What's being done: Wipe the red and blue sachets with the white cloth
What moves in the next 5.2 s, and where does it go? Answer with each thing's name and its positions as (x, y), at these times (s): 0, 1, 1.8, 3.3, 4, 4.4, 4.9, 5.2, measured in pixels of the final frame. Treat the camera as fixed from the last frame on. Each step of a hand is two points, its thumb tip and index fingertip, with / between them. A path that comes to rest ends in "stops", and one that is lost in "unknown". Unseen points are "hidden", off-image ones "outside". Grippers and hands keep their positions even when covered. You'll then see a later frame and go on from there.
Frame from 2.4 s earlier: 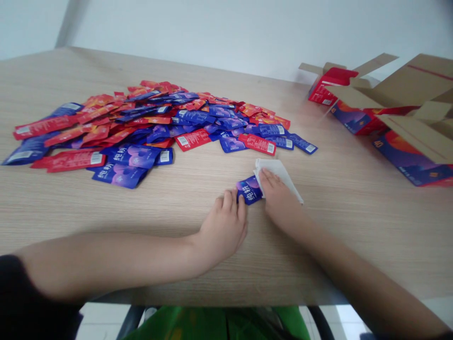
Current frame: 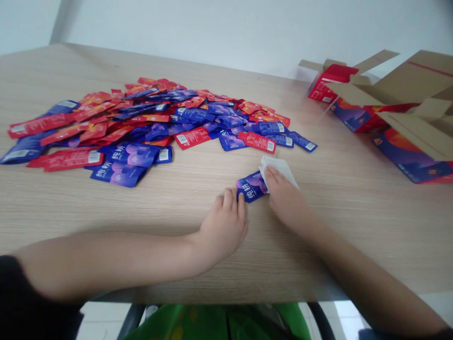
white cloth: (280, 175) (281, 175) (267, 180) (250, 187) (255, 185) (251, 189) (257, 187) (268, 182)
blue sachet: (255, 185) (254, 185) (247, 189) (264, 177) (266, 177) (264, 178) (267, 177) (246, 190)
left hand: (246, 220)/(243, 194) (246, 220)/(243, 194) (245, 219)/(241, 195) (245, 221)/(242, 202) (245, 219)/(241, 201) (245, 221)/(240, 205) (245, 220)/(240, 202) (245, 219)/(243, 197)
right hand: (275, 191)/(263, 171) (276, 190)/(265, 170) (262, 200)/(246, 181) (251, 202)/(239, 186) (257, 201)/(241, 182) (252, 205)/(237, 186) (256, 200)/(244, 182) (263, 195)/(253, 176)

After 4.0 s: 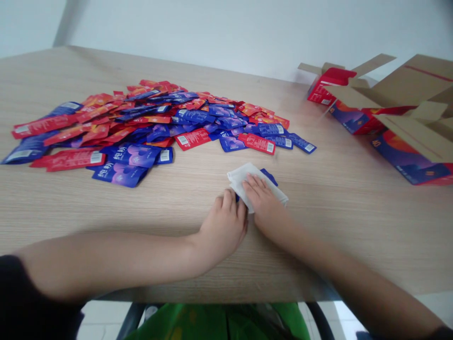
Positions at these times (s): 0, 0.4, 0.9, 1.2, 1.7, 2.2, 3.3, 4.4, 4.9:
white cloth: (254, 186) (251, 189) (256, 188) (267, 183) (256, 185) (258, 183) (254, 186) (271, 179) (274, 178)
blue sachet: (265, 178) (263, 179) (266, 177) (245, 190) (267, 177) (239, 194) (265, 176) (249, 187) (251, 186)
right hand: (256, 202)/(241, 182) (252, 205)/(237, 186) (256, 201)/(243, 183) (262, 196)/(253, 177) (256, 200)/(245, 181) (258, 200)/(245, 180) (256, 203)/(240, 184) (267, 198)/(254, 176) (269, 196)/(256, 173)

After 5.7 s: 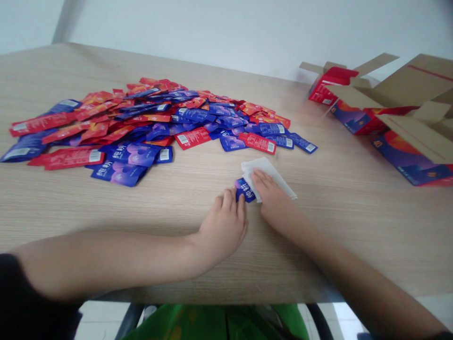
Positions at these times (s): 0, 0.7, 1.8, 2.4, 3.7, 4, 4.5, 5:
white cloth: (266, 178) (271, 177) (253, 185) (273, 177) (261, 182) (253, 186) (253, 186) (258, 186)
blue sachet: (247, 189) (249, 187) (265, 176) (250, 186) (242, 193) (265, 177) stops
right hand: (263, 197)/(249, 177) (265, 193)/(252, 173) (250, 202)/(235, 184) (269, 195)/(256, 174) (261, 203)/(243, 182) (253, 205)/(236, 185) (252, 205)/(235, 186) (257, 205)/(240, 185)

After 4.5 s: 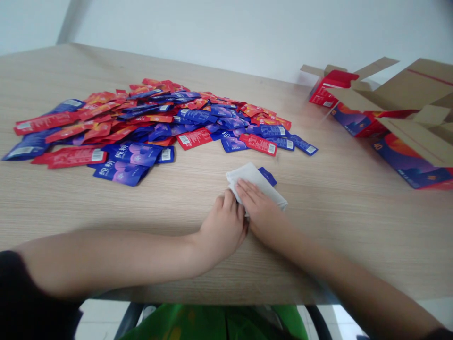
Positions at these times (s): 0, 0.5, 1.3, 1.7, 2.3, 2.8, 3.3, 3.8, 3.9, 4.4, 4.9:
white cloth: (253, 187) (259, 187) (268, 184) (263, 186) (274, 164) (280, 149) stops
blue sachet: (265, 178) (268, 178) (244, 188) (241, 191) (255, 171) (258, 153) (265, 151) stops
red sachet: (195, 139) (195, 139) (195, 139) (195, 139) (195, 139) (195, 139) (201, 137) (204, 135) (205, 134) (253, 188) (256, 199)
left hand: (247, 222)/(242, 205) (245, 221)/(241, 201) (246, 221)/(240, 199) (246, 221)/(244, 199) (244, 196)/(250, 178) (227, 163)/(232, 145) (205, 147)/(201, 134) unknown
right hand: (252, 206)/(236, 187) (258, 206)/(240, 185) (265, 202)/(248, 181) (261, 203)/(242, 183) (263, 180)/(263, 160) (269, 156)/(268, 141) (271, 156)/(271, 141) (273, 155)/(273, 142) (273, 156)/(273, 142) (273, 156)/(274, 142) (281, 155)/(280, 139)

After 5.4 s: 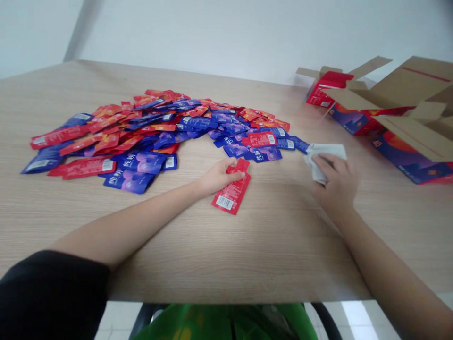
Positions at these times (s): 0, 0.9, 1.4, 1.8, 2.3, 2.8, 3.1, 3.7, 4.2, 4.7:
white cloth: (326, 161) (321, 181) stops
red sachet: (232, 189) (249, 215) (259, 212) (260, 202) (259, 195) (256, 185) (254, 174) (255, 194) (253, 204) (254, 225)
left hand: (247, 177)/(244, 174) (254, 184)/(250, 197) (255, 181)/(251, 194) (254, 183)/(250, 196) (254, 179)/(247, 191) (251, 177)/(246, 191) (258, 181)/(250, 194) (251, 170)/(251, 195) (251, 181)/(248, 196) (258, 192)/(255, 209)
right hand: (310, 179)/(307, 161) (249, 183)/(254, 196) (249, 188)/(251, 199) (251, 183)/(248, 190) (249, 185)/(245, 191) (251, 187)/(248, 195) (250, 186)/(254, 194) (257, 216)/(254, 218) (254, 217)/(256, 213) (251, 190)/(247, 195)

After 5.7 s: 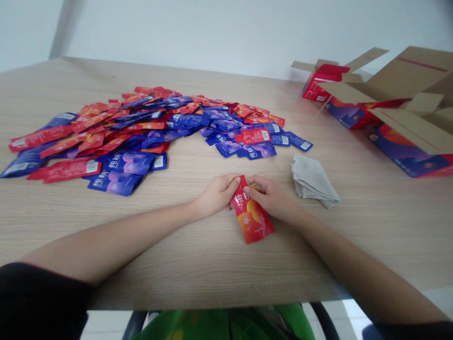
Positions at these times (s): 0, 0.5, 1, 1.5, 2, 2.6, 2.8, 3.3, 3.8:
white cloth: (314, 180) (314, 180) (314, 180) (314, 180) (314, 180) (307, 172) (307, 169) (283, 163) (254, 178)
red sachet: (251, 212) (254, 206) (250, 193) (248, 182) (269, 195) (265, 189) (268, 189) (268, 190) (250, 191)
left hand: (245, 182)/(244, 194) (247, 178)/(242, 190) (249, 180)/(241, 196) (239, 173)/(236, 195) (246, 204)/(252, 191) (245, 204)/(250, 186) (245, 204)/(251, 188) (248, 207)/(251, 190) (249, 211)/(246, 192)
right hand: (243, 189)/(244, 191) (244, 186)/(245, 197) (243, 187)/(241, 189) (249, 188)/(246, 190) (269, 198)/(283, 204) (292, 178)/(308, 169) (298, 178)/(308, 169) (287, 169)/(282, 152) (257, 190)/(255, 171)

